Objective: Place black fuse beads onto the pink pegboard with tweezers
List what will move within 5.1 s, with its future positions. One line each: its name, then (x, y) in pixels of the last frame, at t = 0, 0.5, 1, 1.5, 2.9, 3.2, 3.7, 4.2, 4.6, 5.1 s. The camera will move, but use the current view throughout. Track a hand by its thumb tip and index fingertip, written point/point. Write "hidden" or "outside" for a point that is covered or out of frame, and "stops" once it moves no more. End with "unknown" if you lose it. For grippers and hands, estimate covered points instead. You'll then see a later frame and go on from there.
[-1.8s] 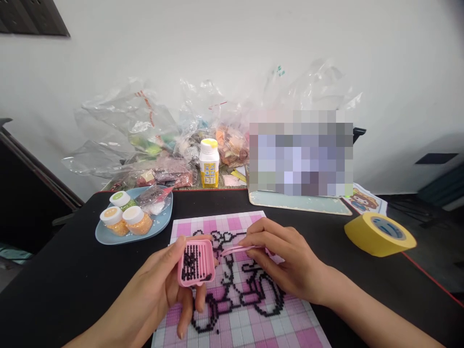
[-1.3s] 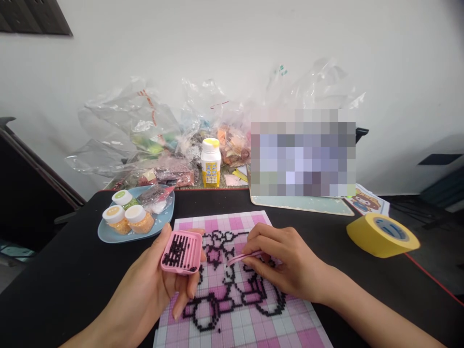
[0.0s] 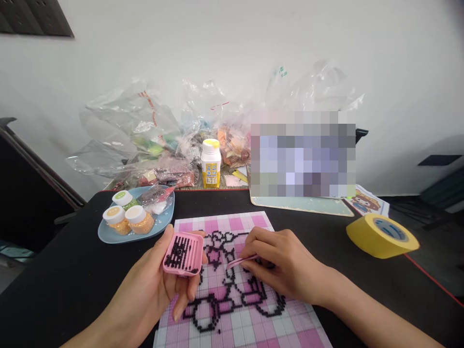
left hand: (180, 228)/(205, 262) (183, 231)/(208, 257) (184, 231)/(211, 254) (182, 229)/(212, 249) (182, 230)/(212, 251) (183, 230)/(213, 251) (182, 229)/(213, 250) (185, 231)/(214, 249) (184, 231)/(214, 250) (184, 232)/(211, 252)

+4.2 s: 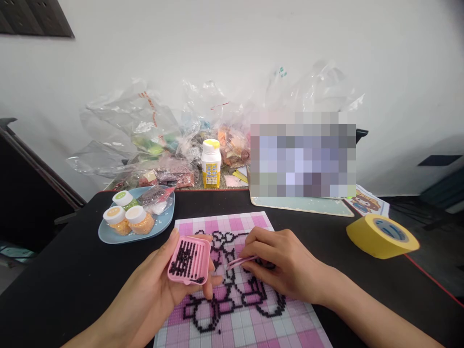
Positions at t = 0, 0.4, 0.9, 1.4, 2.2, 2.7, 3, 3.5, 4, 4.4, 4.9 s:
pink ridged bead tray: (190, 260) (189, 260) (189, 259) (189, 259) (189, 258) (196, 260) (207, 271) (211, 277) stops
left hand: (185, 231)/(214, 250) (184, 232)/(214, 250) (184, 232)/(211, 252) (185, 231)/(211, 252) (182, 229)/(210, 247) (187, 235)/(214, 249) (194, 243)/(222, 244) (199, 250)/(226, 250) (199, 250)/(225, 249) (199, 250)/(226, 251) (199, 247)/(225, 247)
right hand: (244, 261)/(241, 260) (247, 261)/(242, 259) (246, 264)/(243, 262) (246, 263)/(243, 263) (246, 262)/(243, 260) (248, 251)/(241, 249) (251, 254)/(240, 250) (247, 260)/(232, 256) stops

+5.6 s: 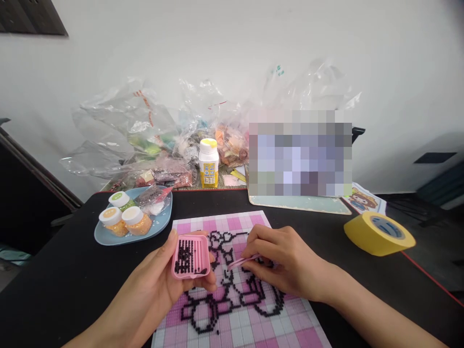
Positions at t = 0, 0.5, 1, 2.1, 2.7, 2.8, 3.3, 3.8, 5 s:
pink ridged bead tray: (191, 256) (191, 257) (193, 259) (208, 279) (209, 278) (210, 278) (206, 273) (198, 261) (198, 263)
pink tweezers: (244, 259) (244, 260) (244, 258) (235, 254) (234, 259) (234, 260) (240, 253) (247, 254) (244, 259)
left hand: (181, 231)/(209, 239) (181, 231)/(209, 240) (180, 232)/(210, 239) (196, 247)/(223, 246) (195, 247)/(223, 248) (195, 248)/(222, 248) (195, 244)/(221, 245) (186, 235)/(215, 242) (187, 236)/(215, 242)
right hand: (245, 262)/(244, 261) (244, 261)/(242, 260) (243, 261)/(241, 259) (250, 254)/(231, 250) (248, 260)/(230, 256) (247, 260)/(230, 256) (253, 252)/(240, 253) (247, 256)/(248, 256) (244, 260)/(243, 260)

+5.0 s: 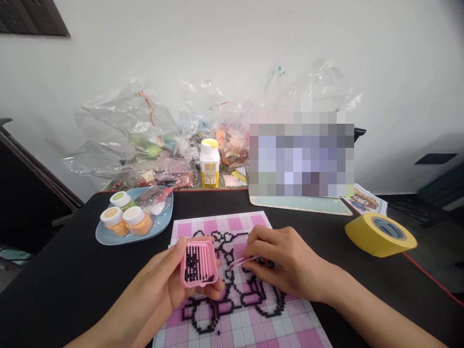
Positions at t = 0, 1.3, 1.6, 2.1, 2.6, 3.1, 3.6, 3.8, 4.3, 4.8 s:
pink ridged bead tray: (199, 263) (212, 284) (213, 284) (195, 259) stops
pink tweezers: (245, 259) (232, 256) (231, 256) (245, 252) (247, 256) (246, 258) (244, 260) stops
left hand: (188, 236)/(216, 242) (201, 252)/(227, 250) (202, 251)/(228, 251) (187, 234)/(213, 242) (186, 233)/(211, 255) (184, 234)/(208, 265) (185, 233)/(210, 262) (185, 234)/(210, 265) stops
right hand: (245, 261)/(244, 260) (247, 257)/(229, 252) (248, 257)/(230, 253) (251, 254)/(244, 253) (246, 259)/(248, 260) (245, 259)/(248, 260) (244, 263)/(246, 262) (243, 264)/(246, 264) stops

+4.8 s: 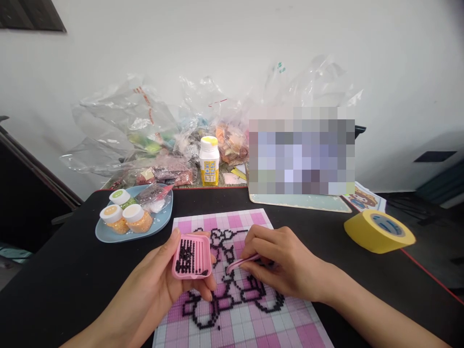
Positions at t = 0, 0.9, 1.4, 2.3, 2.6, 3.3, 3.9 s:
pink ridged bead tray: (192, 256) (192, 256) (193, 256) (210, 279) (211, 280) (202, 266) (186, 254)
pink tweezers: (244, 260) (242, 259) (242, 259) (231, 253) (232, 254) (237, 247) (244, 248)
left hand: (185, 231)/(212, 262) (185, 230)/(209, 262) (186, 231)/(209, 262) (198, 247)/(224, 246) (200, 249)/(227, 248) (191, 238)/(221, 245) (181, 227)/(209, 234)
right hand: (243, 262)/(245, 263) (242, 261)/(241, 260) (242, 261)/(239, 260) (246, 254)/(231, 250) (245, 255)/(230, 250) (252, 247)/(239, 246) (246, 249)/(241, 250)

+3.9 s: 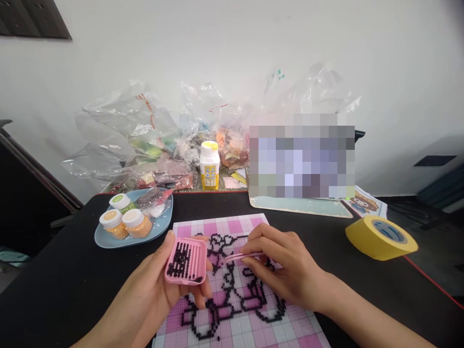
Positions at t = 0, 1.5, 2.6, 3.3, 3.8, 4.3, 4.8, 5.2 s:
pink ridged bead tray: (186, 261) (187, 261) (204, 276) (199, 271) (189, 264) stops
pink tweezers: (244, 255) (242, 269) (234, 272) (238, 261) (244, 261) (243, 262) (243, 264) (241, 267)
left hand: (181, 233)/(210, 241) (178, 221)/(212, 236) (192, 249)/(216, 243) (192, 243)/(219, 248) (184, 235)/(210, 276) (184, 235)/(211, 274) (184, 233)/(210, 276) (183, 234)/(208, 273)
right hand: (246, 257)/(242, 257) (244, 269)/(241, 270) (243, 273)/(231, 271) (250, 262)/(240, 261) (243, 264)/(245, 264) (243, 266)/(244, 266) (242, 266)/(244, 267) (239, 269)/(241, 269)

